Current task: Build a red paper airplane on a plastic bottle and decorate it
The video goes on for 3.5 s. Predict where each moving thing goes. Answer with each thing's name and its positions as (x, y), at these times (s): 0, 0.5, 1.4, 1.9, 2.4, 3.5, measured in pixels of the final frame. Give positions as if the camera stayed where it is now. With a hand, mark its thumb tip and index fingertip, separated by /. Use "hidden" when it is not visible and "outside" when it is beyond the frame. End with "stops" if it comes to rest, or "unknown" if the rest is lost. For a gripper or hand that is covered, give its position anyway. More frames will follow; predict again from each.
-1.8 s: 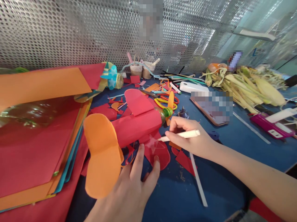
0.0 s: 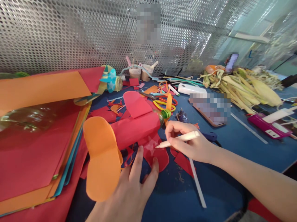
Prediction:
right hand: (167, 140)/(172, 143) (162, 137)/(170, 142) (162, 137)/(169, 141) (162, 136)/(169, 140) stops

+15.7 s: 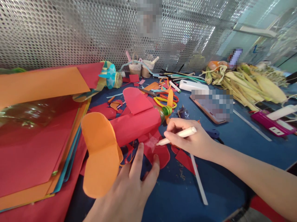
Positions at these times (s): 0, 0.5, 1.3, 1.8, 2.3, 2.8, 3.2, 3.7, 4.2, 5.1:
white marker pen: (177, 136) (184, 131) (179, 134) (179, 134) (179, 134) (179, 135) (179, 135) (179, 135) (179, 136) (178, 138)
right hand: (164, 135)/(172, 140) (169, 124)/(179, 134) (164, 132)/(177, 136) (165, 132)/(178, 137) (164, 132)/(177, 137) (164, 133)/(177, 137) (164, 134)/(177, 137) (164, 132)/(177, 137) (164, 133)/(177, 138) (163, 136)/(176, 140)

